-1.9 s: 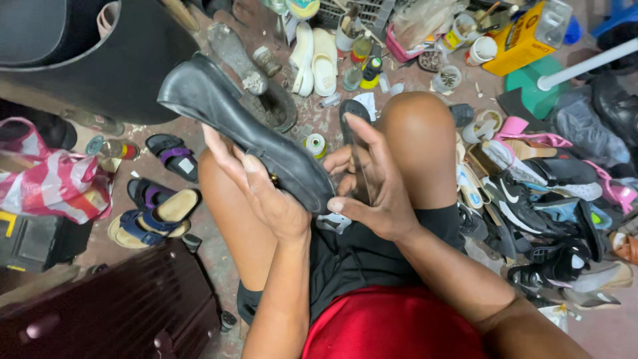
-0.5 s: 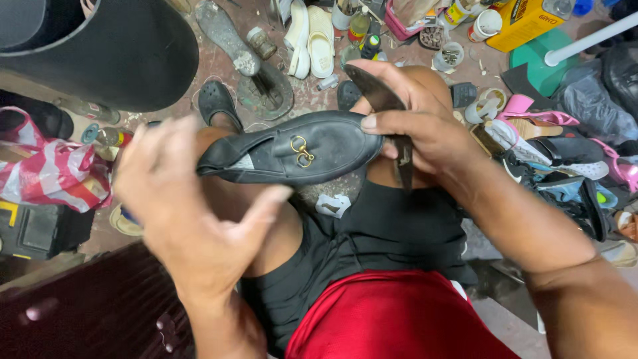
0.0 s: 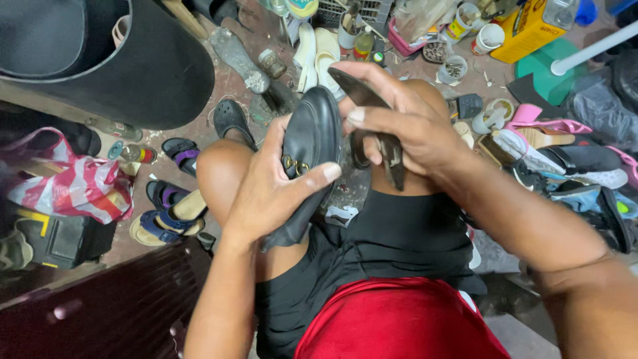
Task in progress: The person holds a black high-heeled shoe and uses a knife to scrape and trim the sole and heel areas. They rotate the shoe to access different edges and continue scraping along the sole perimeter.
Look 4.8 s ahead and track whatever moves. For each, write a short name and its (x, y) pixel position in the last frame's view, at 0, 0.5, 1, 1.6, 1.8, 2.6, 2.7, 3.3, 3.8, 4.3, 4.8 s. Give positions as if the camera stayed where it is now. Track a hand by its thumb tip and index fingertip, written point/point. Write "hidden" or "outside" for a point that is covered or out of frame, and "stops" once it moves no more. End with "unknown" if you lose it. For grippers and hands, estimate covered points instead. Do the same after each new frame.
black leather loafer with gold buckle: (304, 160) (312, 159) (317, 160) (310, 179) (315, 193) (339, 187) (331, 188) (320, 190) (320, 188) (322, 186) (326, 187)
curved-blade knife: (379, 120) (359, 122) (361, 127) (373, 133) (385, 143) (404, 140) (399, 141) (376, 139) (378, 139) (383, 142) (388, 145)
left hand: (333, 172)/(309, 120) (315, 137)/(297, 122) (333, 150)/(299, 118) (321, 168)/(281, 126) (321, 176)/(296, 130) (351, 185)/(321, 132) (343, 186)/(313, 138) (332, 187)/(302, 142) (334, 185)/(303, 140) (333, 185)/(307, 139) (335, 185)/(310, 139)
right hand: (358, 117)/(338, 69) (340, 149)/(345, 78) (342, 137)/(341, 84) (370, 113)/(355, 110) (380, 121)/(380, 121) (362, 145)/(388, 147) (355, 148)/(382, 150) (332, 149)/(357, 149) (331, 155)/(357, 152) (338, 161)/(361, 157) (343, 167)/(369, 161)

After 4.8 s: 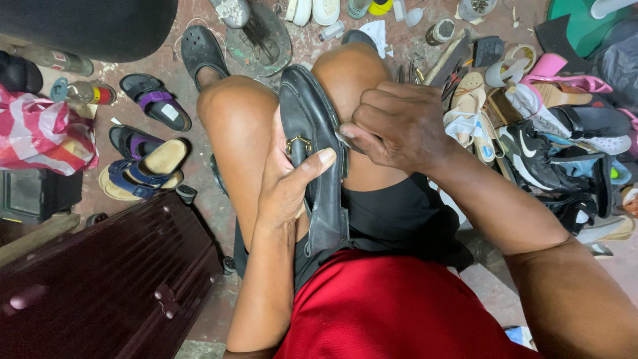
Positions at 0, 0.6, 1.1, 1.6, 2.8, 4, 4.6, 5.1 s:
black leather loafer with gold buckle: (317, 155) (319, 150) (320, 152) (317, 154) (342, 160) (338, 159) stops
curved-blade knife: (394, 108) (391, 104) (393, 105) (394, 106) (407, 117) (407, 129) stops
left hand: (328, 156)/(299, 92) (330, 148)/(300, 92) (330, 146)/(307, 97) (325, 147)/(307, 100) (353, 146)/(331, 91) (347, 142)/(326, 91) stops
right hand: (338, 132)/(369, 126) (339, 111)/(366, 114) (344, 115)/(369, 122) (342, 131)/(370, 129) (376, 109)/(389, 122) (383, 130)/(388, 136) (379, 125)/(383, 133) (377, 137)/(384, 139)

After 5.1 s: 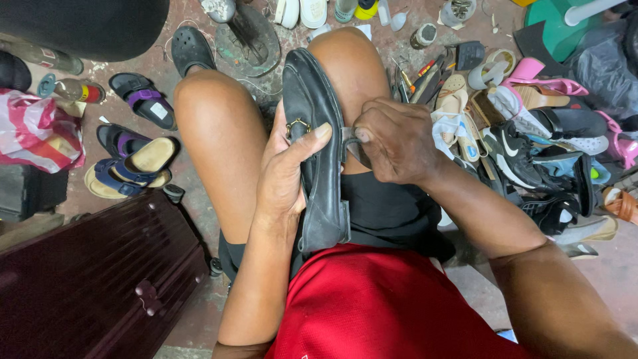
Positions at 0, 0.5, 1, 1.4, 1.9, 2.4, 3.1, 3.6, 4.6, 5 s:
curved-blade knife: (384, 123) (381, 113) (384, 120) (387, 126) (385, 118) (390, 124) (391, 119) (399, 126) (403, 126) (401, 118)
left hand: (326, 130)/(309, 84) (336, 131)/(315, 85) (330, 129)/(312, 87) (327, 128)/(311, 89) (331, 127)/(309, 83) (330, 126)/(309, 84) (332, 125)/(306, 84) (329, 126)/(305, 88) (320, 124)/(293, 87) (320, 125)/(292, 87)
right hand: (357, 126)/(365, 130) (363, 102)/(367, 110) (361, 120)/(366, 125) (364, 133)/(367, 132) (362, 117)/(369, 122) (361, 135)/(368, 134) (364, 120)/(369, 121) (360, 134)/(371, 136) (356, 136)/(368, 140) (361, 128)/(367, 130)

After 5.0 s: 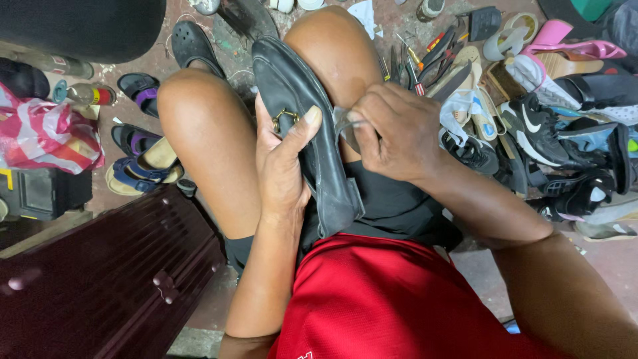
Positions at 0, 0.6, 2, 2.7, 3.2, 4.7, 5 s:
black leather loafer with gold buckle: (308, 137) (307, 138) (302, 138) (300, 136) (306, 147) (215, 149) (211, 152)
curved-blade knife: (397, 102) (404, 108) (407, 113) (398, 115) (384, 106) (290, 98) (296, 103)
left hand: (312, 114)/(283, 77) (313, 114)/(283, 78) (305, 112)/(277, 78) (304, 113)/(278, 77) (299, 121)/(292, 82) (233, 144)/(163, 111) (228, 145)/(159, 118)
right hand: (355, 115)/(361, 117) (354, 122)/(364, 123) (346, 129)/(364, 131) (347, 132)/(359, 133) (349, 129)/(362, 126) (266, 142)/(266, 106) (270, 148)/(269, 116)

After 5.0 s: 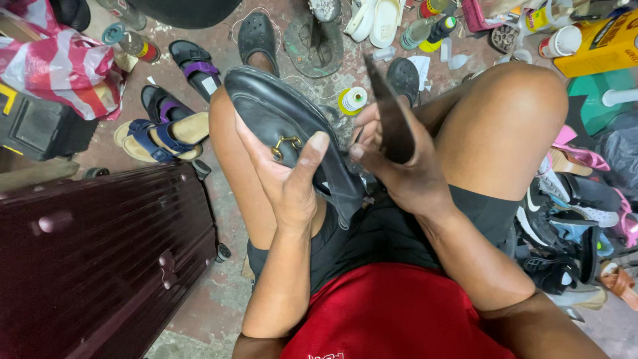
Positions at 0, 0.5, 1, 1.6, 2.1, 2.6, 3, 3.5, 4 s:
black leather loafer with gold buckle: (295, 142) (306, 150) (322, 152) (329, 160) (340, 162) (343, 158) (342, 141) (357, 141) (389, 126)
curved-blade knife: (392, 122) (402, 121) (392, 118) (392, 118) (394, 120) (397, 116) (405, 111) (414, 93) (425, 89)
left hand: (323, 140)/(251, 92) (316, 143)/(272, 87) (333, 146)/(300, 87) (335, 152)/(317, 98) (350, 162)/(334, 101) (361, 170)/(330, 93) (342, 148)/(308, 87) (358, 156)/(328, 99) (402, 205)/(363, 129)
right hand: (350, 155)/(359, 125) (366, 146)/(366, 125) (351, 151)/(359, 119) (363, 145)/(358, 125) (367, 145)/(360, 127) (382, 135)/(365, 123) (371, 137)/(373, 108) (387, 116)/(382, 89) (403, 97)/(381, 89)

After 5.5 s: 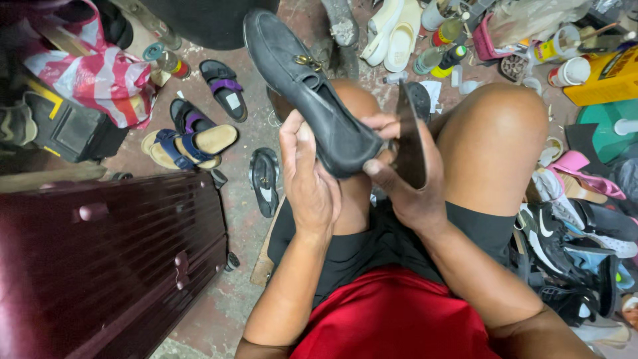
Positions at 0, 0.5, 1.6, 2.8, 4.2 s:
black leather loafer with gold buckle: (311, 95) (355, 78) (333, 92) (371, 97) (377, 107)
curved-blade knife: (411, 140) (484, 84) (456, 128) (451, 155) (584, 178)
left hand: (300, 133)/(306, 107) (354, 109)/(351, 87) (383, 121)/(365, 85) (429, 135)/(425, 125) (418, 129)/(420, 103)
right hand: (366, 167)/(380, 137) (423, 109)/(448, 68) (470, 99)/(445, 85) (459, 176)/(470, 131) (612, 186)/outside

